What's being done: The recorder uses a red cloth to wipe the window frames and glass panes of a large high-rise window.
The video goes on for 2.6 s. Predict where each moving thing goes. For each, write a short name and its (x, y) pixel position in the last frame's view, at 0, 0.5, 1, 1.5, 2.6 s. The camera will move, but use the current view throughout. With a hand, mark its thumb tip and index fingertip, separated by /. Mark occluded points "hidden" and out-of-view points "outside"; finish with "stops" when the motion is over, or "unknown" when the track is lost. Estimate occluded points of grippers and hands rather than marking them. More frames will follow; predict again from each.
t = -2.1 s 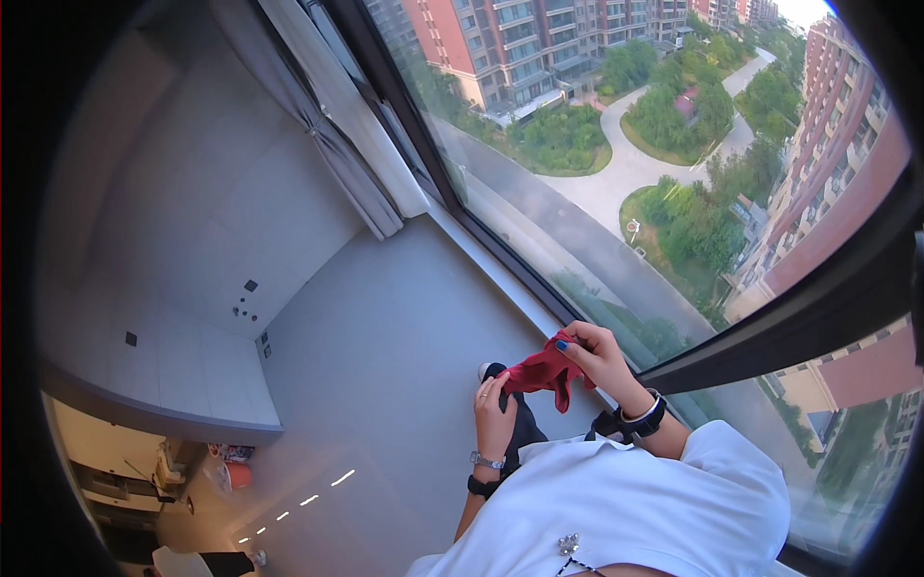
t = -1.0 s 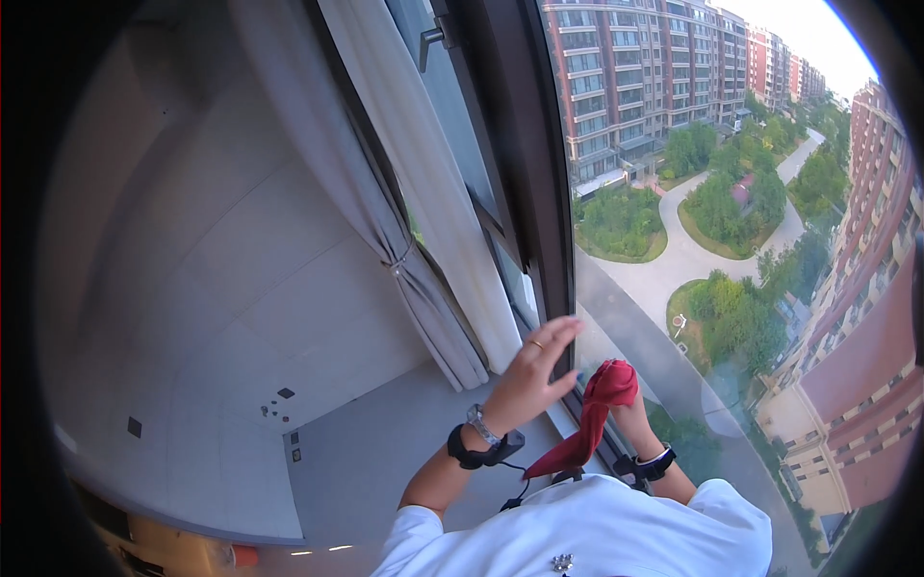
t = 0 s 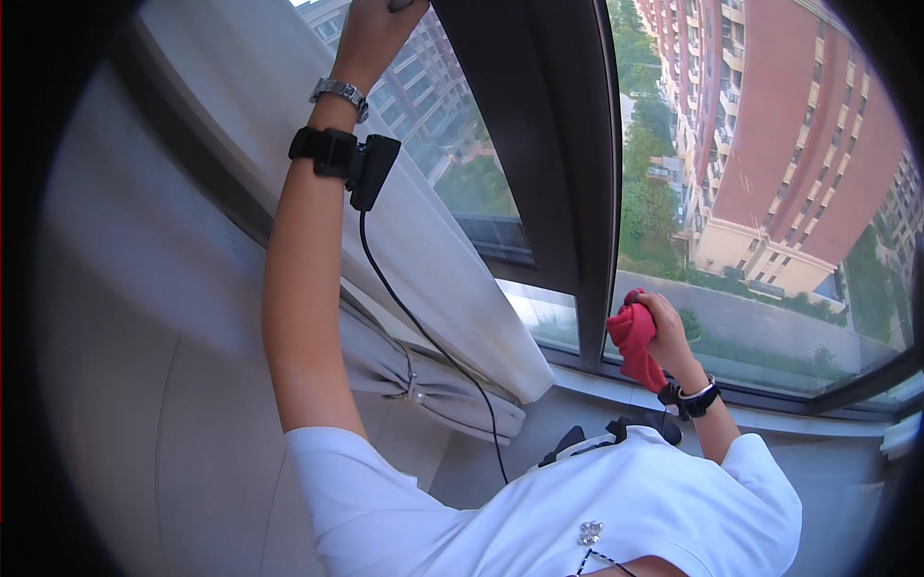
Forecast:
red cloth: (634, 340) (459, 363) (467, 389) (634, 262) (584, 208)
dark-framed glass window sash: (440, 130) (236, 249) (206, 248) (221, 250) (221, 250)
dark-framed mesh screen sash: hidden (435, 98) (435, 98) (435, 98) (403, 69)
left hand: (392, 33)/(405, 9) (135, 320)/(143, 299) (144, 388)/(142, 371) (388, 317)/(383, 314) outside
right hand: (635, 327)/(634, 302) (461, 383)/(442, 347) (492, 383)/(470, 361) (618, 279)/(622, 256) (464, 148)/(466, 122)

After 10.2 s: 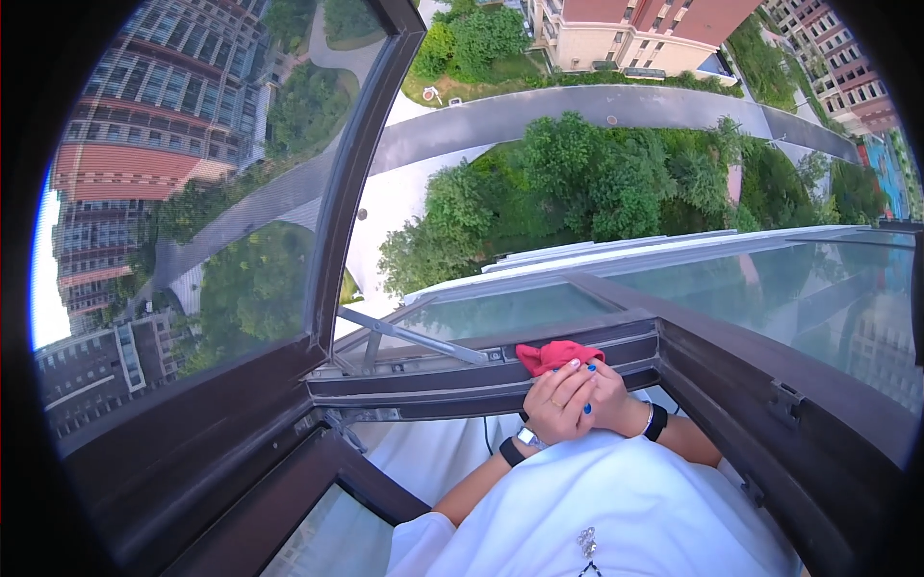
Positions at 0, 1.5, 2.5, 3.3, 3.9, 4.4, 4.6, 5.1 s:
red cloth: (557, 355) (392, 376) (458, 370) (448, 377) (502, 405) (579, 497) (633, 526) (682, 519)
left hand: (584, 400)/(591, 378) (573, 419)/(576, 413) outside outside (668, 526)/(707, 533) (661, 515)/(646, 530) (643, 533)/(627, 550) (682, 533)/(671, 545)
right hand: (565, 400)/(561, 384) (403, 373)/(396, 354) (471, 360)/(462, 351) (466, 377)/(449, 353) (512, 399)/(497, 381) (594, 494)/(571, 488) (631, 510)/(605, 525) (674, 507)/(655, 524)

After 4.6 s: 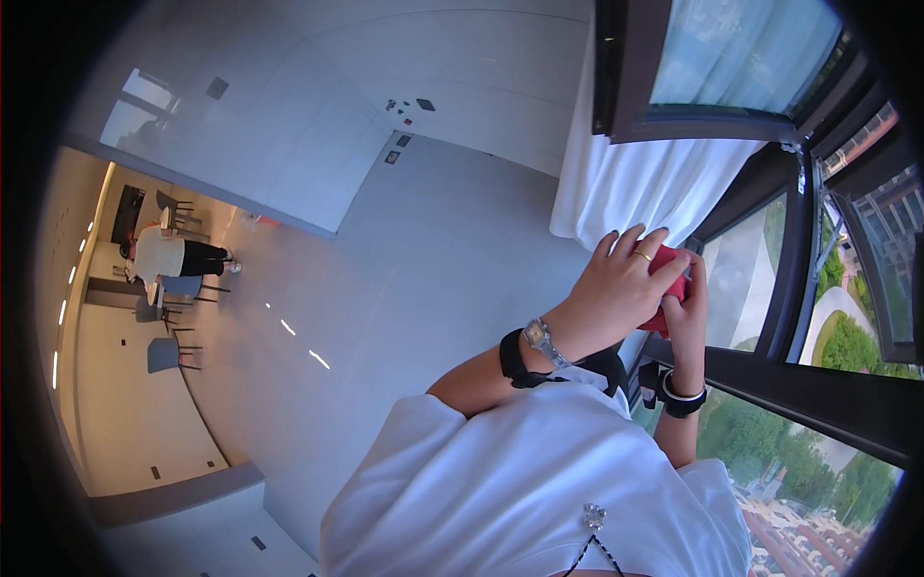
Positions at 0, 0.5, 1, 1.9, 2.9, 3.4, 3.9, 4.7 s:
red cloth: (667, 281) (516, 342) (636, 292) (823, 271) (794, 256) (799, 249) (796, 247) (804, 209)
left hand: (656, 287)/(683, 257) (506, 332)/(507, 306) (605, 275)/(615, 253) (808, 274)/(829, 252) (795, 256)/(812, 261) (799, 255)/(808, 278) (808, 243)/(813, 264) (833, 207)/(839, 218)
right hand: (662, 290)/(675, 252) (528, 339)/(524, 301) (665, 322)/(669, 316) (858, 305)/(856, 295) (781, 339)/(794, 336) (782, 335)/(792, 334) stops

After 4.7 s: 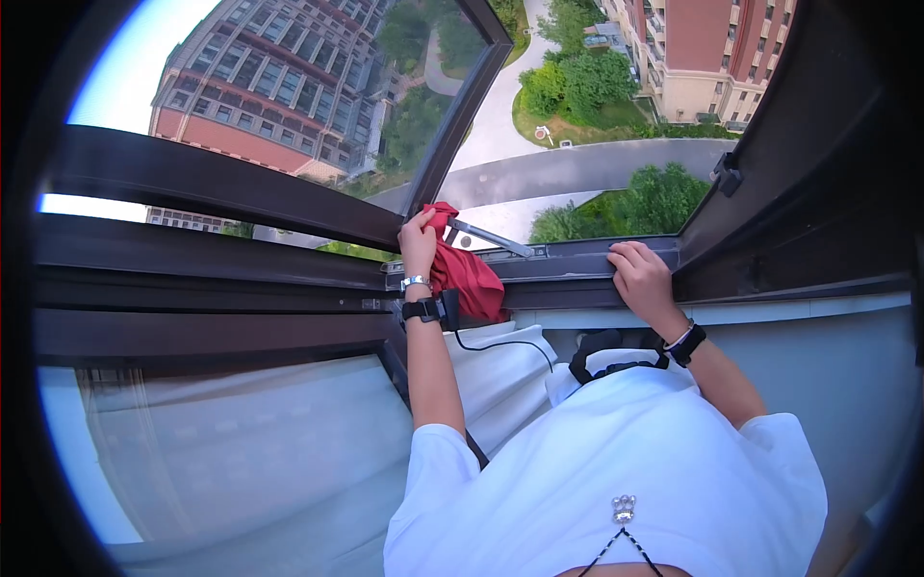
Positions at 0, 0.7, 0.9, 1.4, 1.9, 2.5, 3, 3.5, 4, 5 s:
red cloth: (455, 267) (421, 253) (426, 246) (439, 153) (430, 245) (558, 251) (656, 246) (576, 268) (668, 251) (683, 262)
left hand: (424, 227)/(428, 209) (422, 243)/(422, 233) (430, 230)/(431, 222) (450, 168)/(450, 157) (415, 241)/(418, 233) (559, 263)/(555, 220) (656, 267)/(672, 250) (560, 259)/(561, 252) (661, 271)/(666, 239) (695, 263)/(697, 238)
right hand: (621, 270)/(615, 257) (613, 275)/(609, 265) (613, 273)/(611, 264) (612, 272)/(610, 265) (613, 272)/(611, 265) (661, 337)/(650, 332) (668, 338)/(658, 328) (768, 322)/(757, 318) (771, 312)/(766, 311) (778, 337)/(770, 317)

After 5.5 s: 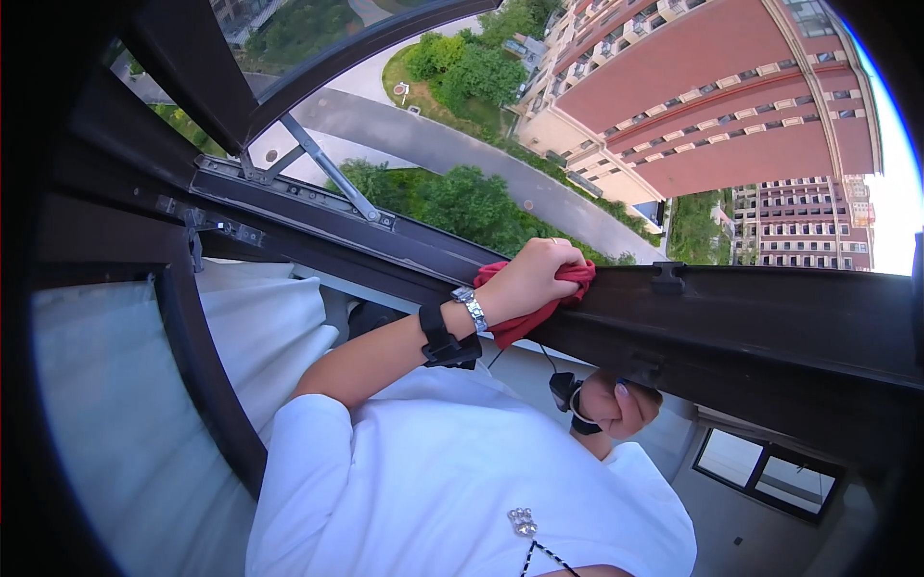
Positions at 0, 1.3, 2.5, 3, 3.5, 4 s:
red cloth: (546, 296) (758, 288) (647, 317) (657, 334) (637, 326) (515, 317)
left hand: (576, 287)/(579, 272) (895, 293)/(903, 289) (638, 333)/(666, 319) (636, 377)/(673, 383) (611, 352)/(646, 342) (512, 322)/(523, 307)
right hand: (620, 392)/(614, 388) (590, 381)/(589, 391) (595, 387)/(594, 405) (586, 376)/(590, 383) (582, 385)/(581, 388) (568, 386)/(563, 388)

